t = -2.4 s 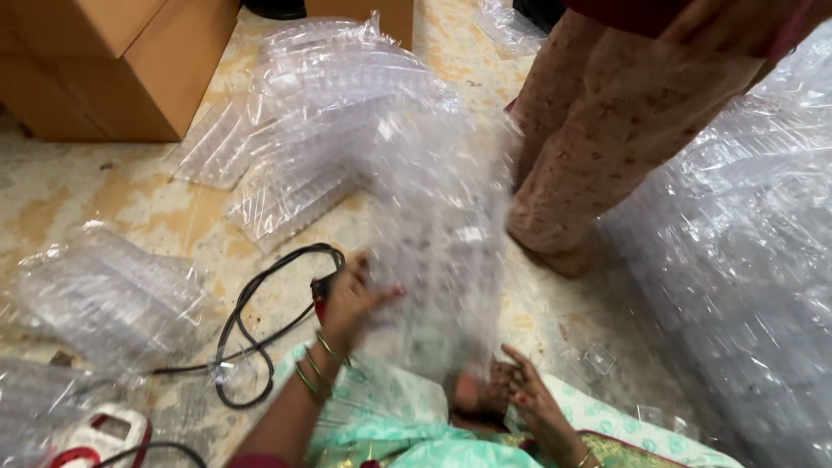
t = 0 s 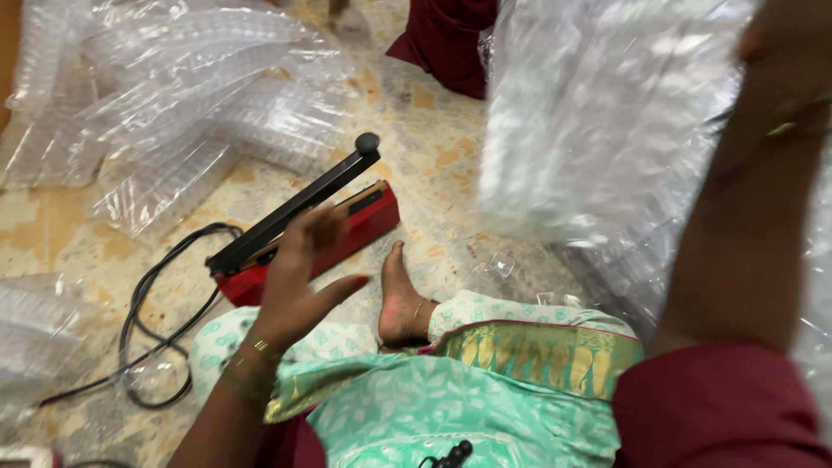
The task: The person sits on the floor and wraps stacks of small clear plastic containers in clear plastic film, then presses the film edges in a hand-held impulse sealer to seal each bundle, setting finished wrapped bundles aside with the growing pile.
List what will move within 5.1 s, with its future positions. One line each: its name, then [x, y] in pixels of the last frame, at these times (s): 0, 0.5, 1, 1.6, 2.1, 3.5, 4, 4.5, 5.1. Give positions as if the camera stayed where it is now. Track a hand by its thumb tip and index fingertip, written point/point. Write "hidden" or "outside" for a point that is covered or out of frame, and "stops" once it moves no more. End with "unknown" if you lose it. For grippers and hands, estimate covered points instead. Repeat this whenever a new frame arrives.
small clear bag of plastic containers: hidden [346, 276] [338, 258] [338, 249] [339, 251] [344, 255] [357, 251] [499, 183] [460, 197]
left hand: [363, 284]/[326, 212] [291, 247]/[294, 243] [258, 194]/[267, 197] [236, 183]/[244, 182] [243, 199]/[238, 190] [299, 264]/[269, 208] [367, 203]/[371, 201] [489, 233]/[494, 198] [402, 344]/[403, 324]

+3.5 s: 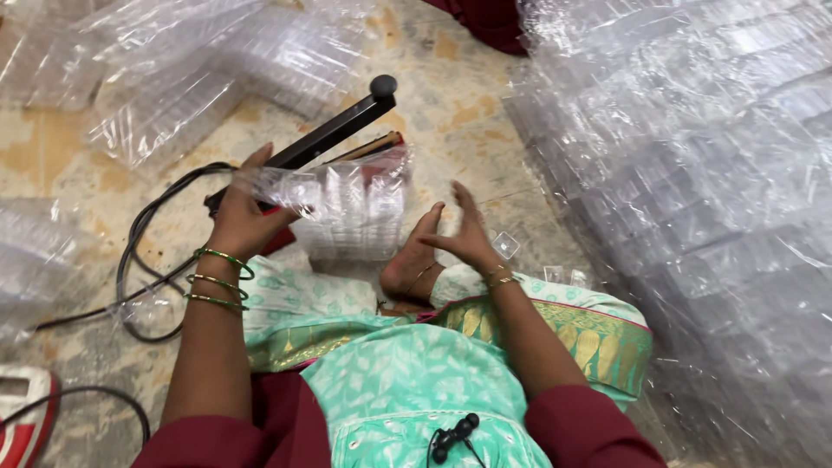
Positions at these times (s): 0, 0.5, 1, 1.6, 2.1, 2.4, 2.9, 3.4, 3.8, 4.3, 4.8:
small clear bag of plastic containers: [348, 208] [363, 204] [525, 142] [476, 158] [472, 151] stops
small clear bag of plastic containers: hidden hidden hidden hidden hidden hidden [746, 9] [392, 177] [357, 211] [345, 199] [384, 203]
left hand: [301, 212]/[272, 149] [378, 153]/[383, 151] [507, 197]/[518, 158] [402, 304]/[404, 284] [405, 309]/[406, 282] [404, 314]/[401, 286] [406, 314]/[404, 288] [372, 223]/[307, 138] [322, 204]/[323, 194] [306, 179]/[303, 166] [381, 151]/[373, 142]
right hand: [421, 240]/[458, 179] [379, 183]/[386, 157] [571, 130]/[559, 135] [506, 184]/[526, 203] [722, 64]/[630, 84] [707, 51]/[679, 68] outside [454, 147]/[446, 165] [387, 206]/[377, 214] [410, 150]/[417, 149] [372, 245]/[388, 209]

